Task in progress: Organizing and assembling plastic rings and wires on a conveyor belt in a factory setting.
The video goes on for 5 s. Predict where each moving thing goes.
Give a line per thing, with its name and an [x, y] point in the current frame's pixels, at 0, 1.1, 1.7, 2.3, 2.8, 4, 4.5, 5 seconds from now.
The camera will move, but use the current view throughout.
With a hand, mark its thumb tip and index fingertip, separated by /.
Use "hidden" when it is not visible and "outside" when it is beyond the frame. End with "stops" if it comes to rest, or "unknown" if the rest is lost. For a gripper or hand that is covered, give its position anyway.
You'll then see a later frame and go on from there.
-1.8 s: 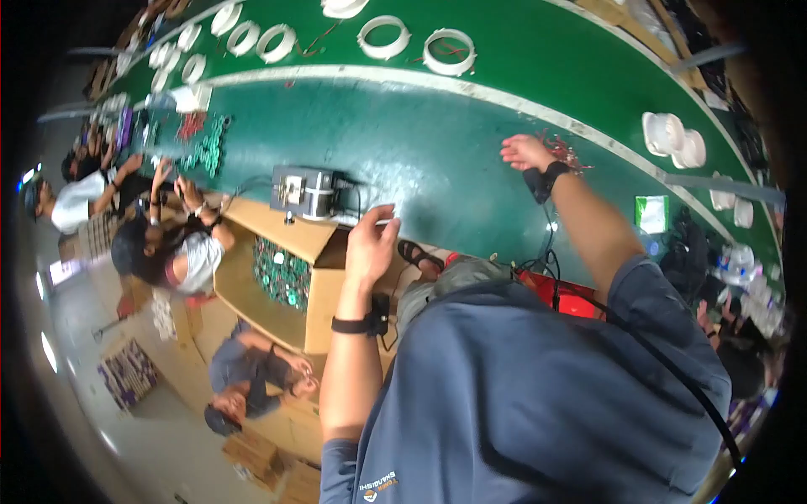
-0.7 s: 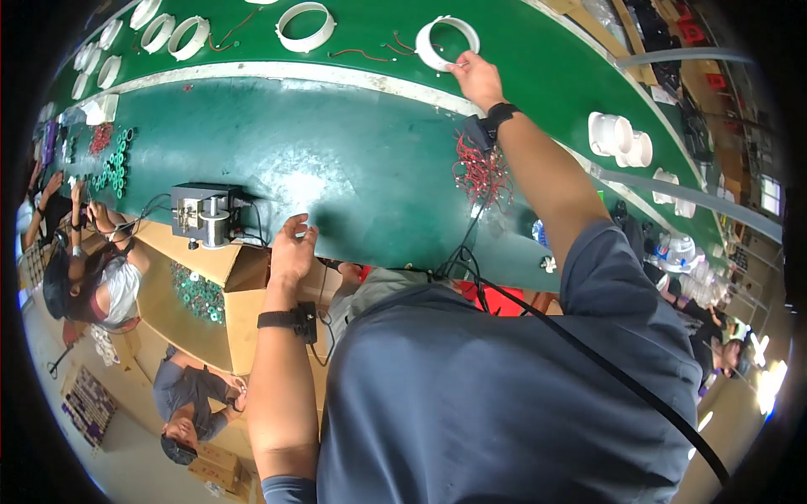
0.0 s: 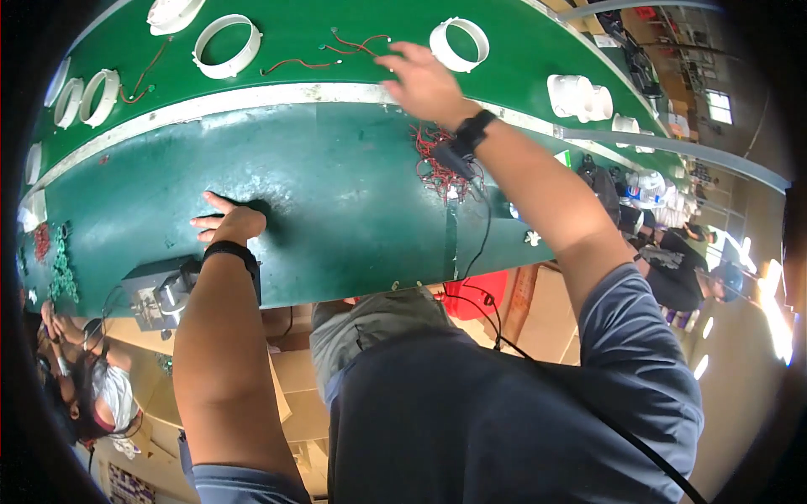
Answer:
white plastic ring: [227, 47] [227, 47] outside outside outside outside outside outside
white square-based fan housing: [174, 13] [174, 13] [174, 13] [174, 13] [174, 13] [174, 13] [212, 3] outside
left hand: [243, 223]/[206, 213] [228, 93]/[200, 61] outside [213, 10]/outside [215, 5]/outside outside outside outside
right hand: [381, 86]/[376, 61] [334, 96]/[341, 69] [336, 102]/[336, 74] stops

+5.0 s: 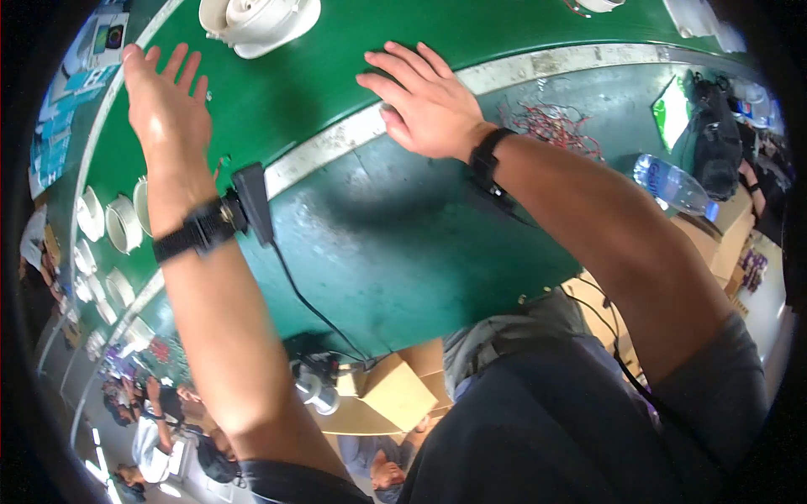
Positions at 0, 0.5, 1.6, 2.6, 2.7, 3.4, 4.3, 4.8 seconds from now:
left hand: [133, 50]/[159, 54] [366, 421]/[348, 392] [357, 448]/[351, 431] [383, 444]/[369, 429] [382, 444]/[369, 429] [377, 434]/[363, 416] [397, 433]/[384, 412] [376, 434]/[362, 417]
right hand: [391, 111]/[368, 81] [463, 290]/[404, 291] [569, 330]/[556, 322] [542, 212]/[542, 213] [549, 209]/[550, 211] [614, 211]/[604, 212] [624, 239]/[615, 241] [587, 256]/[582, 258]

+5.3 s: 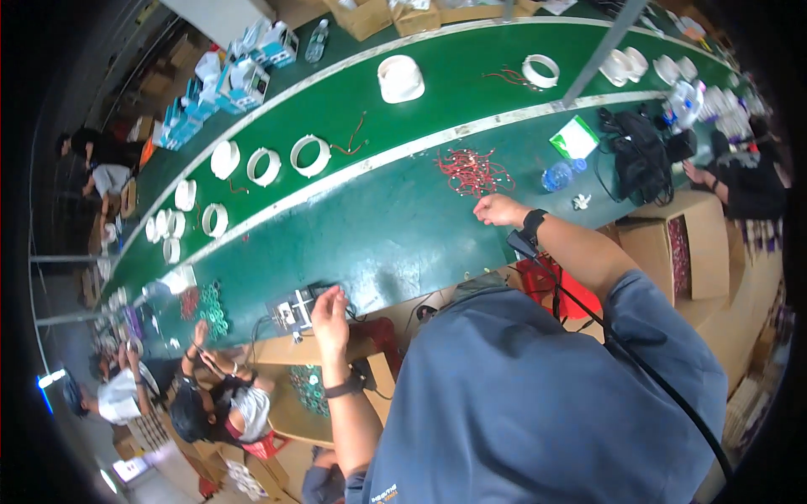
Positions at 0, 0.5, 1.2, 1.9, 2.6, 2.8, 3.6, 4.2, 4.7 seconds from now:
white plastic ring: [310, 155] [310, 155] [310, 155] [323, 150] [397, 112] [398, 108] [391, 90] stops
white plastic ring: [264, 166] [264, 166] [264, 166] [264, 166] [264, 166] [264, 166] [264, 166] [264, 166] [317, 157]
left hand: [339, 297]/[337, 291] [345, 245]/[344, 242] [356, 256]/[365, 251] [357, 259]/[365, 253] [352, 264]/[357, 261] [350, 264]/[356, 261] [352, 265]/[359, 261] [355, 263]/[363, 259] [359, 262]/[366, 257]
right hand: [477, 216]/[475, 216] [446, 210]/[444, 212] [429, 213]/[430, 215] [344, 162]/[341, 148] [409, 131]/[414, 122] [404, 120]/[411, 114] [407, 103]/[412, 102] [352, 135]/[349, 127] [328, 159]/[327, 156]

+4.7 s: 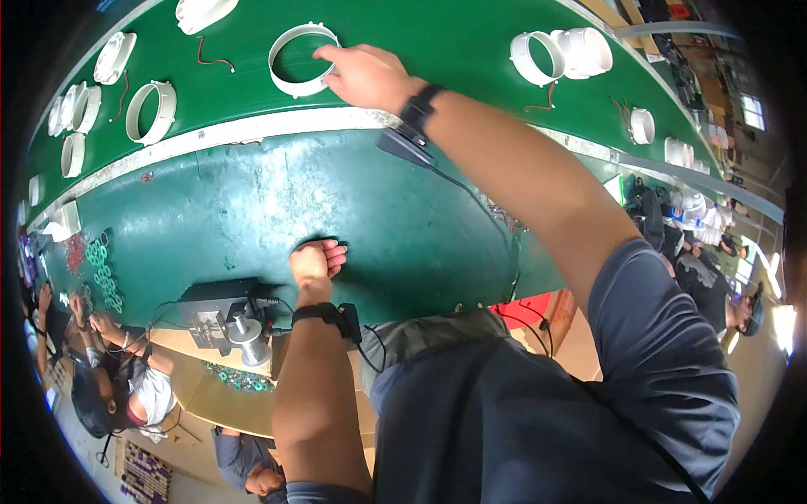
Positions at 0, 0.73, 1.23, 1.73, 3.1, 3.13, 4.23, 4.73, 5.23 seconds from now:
white plastic ring: [305, 59] [329, 63] stops
white plastic ring: [151, 112] [151, 112] [176, 70] outside outside outside outside outside outside
white square-based fan housing: [206, 11] [206, 11] [206, 11] [206, 11] [206, 11] [206, 11] [206, 11] outside outside
left hand: [319, 247]/[332, 242] [265, 96]/[250, 85] [168, 78]/[163, 79] outside outside outside outside outside outside
right hand: [334, 78]/[332, 71] [448, 154]/[440, 164] [452, 160]/[442, 170] [451, 161]/[444, 173] [448, 162]/[442, 173] [448, 162]/[442, 173] [448, 163]/[442, 173] [456, 163]/[447, 173] [445, 164]/[440, 174]

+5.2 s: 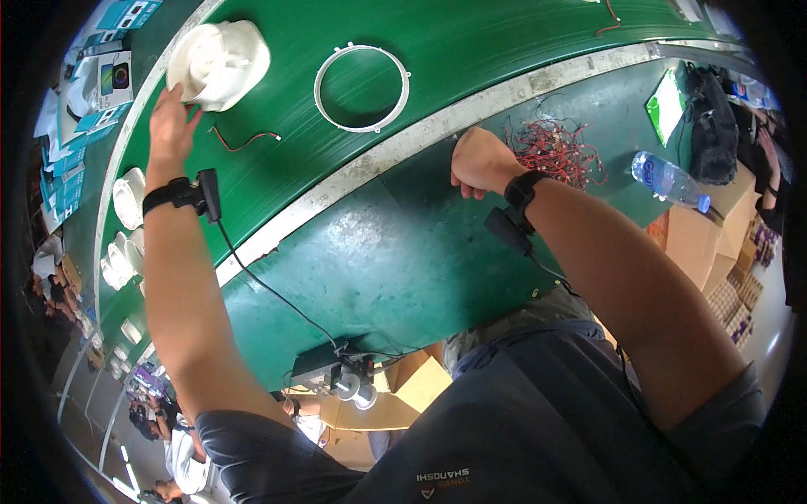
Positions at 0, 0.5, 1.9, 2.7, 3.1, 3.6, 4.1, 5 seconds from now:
white plastic ring: [362, 88] [362, 88] [362, 88] [420, 87] [267, 175] [276, 164] [283, 166] [302, 159]
white plastic ring: [204, 60] [299, 40] stops
white square-based fan housing: [224, 66] [316, 52] stops
white square-based fan housing: [130, 198] [130, 198] [157, 174] [262, 201] [268, 213] [293, 239] stops
left hand: [179, 80]/[182, 79] [257, 111]/[232, 99] [173, 181]/[166, 181] [308, 154]/[242, 163] [319, 151]/[271, 155] unknown
right hand: [460, 169]/[459, 184] [466, 164]/[465, 179] [462, 162]/[463, 178] [453, 85]/[465, 76] [321, 146]/[333, 124] [307, 138]/[315, 112] [320, 130]/[334, 106] [343, 131]/[361, 109]

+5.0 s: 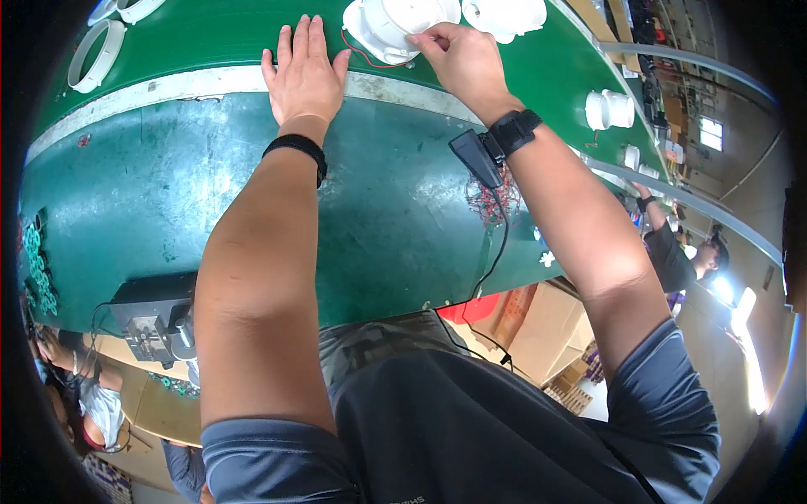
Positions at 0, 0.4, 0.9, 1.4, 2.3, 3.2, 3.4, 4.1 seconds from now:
white plastic ring: [414, 15] [422, 15] [434, 15] [446, 19] [461, 27] [478, 32] [483, 34] [490, 45]
right hand: [411, 41]/[426, 43] [417, 46]/[422, 40] [429, 42]/[429, 39] [449, 47]/[450, 45] [465, 51]/[467, 47] [478, 59]/[479, 56] [482, 61]/[481, 61] [486, 62]/[487, 65]

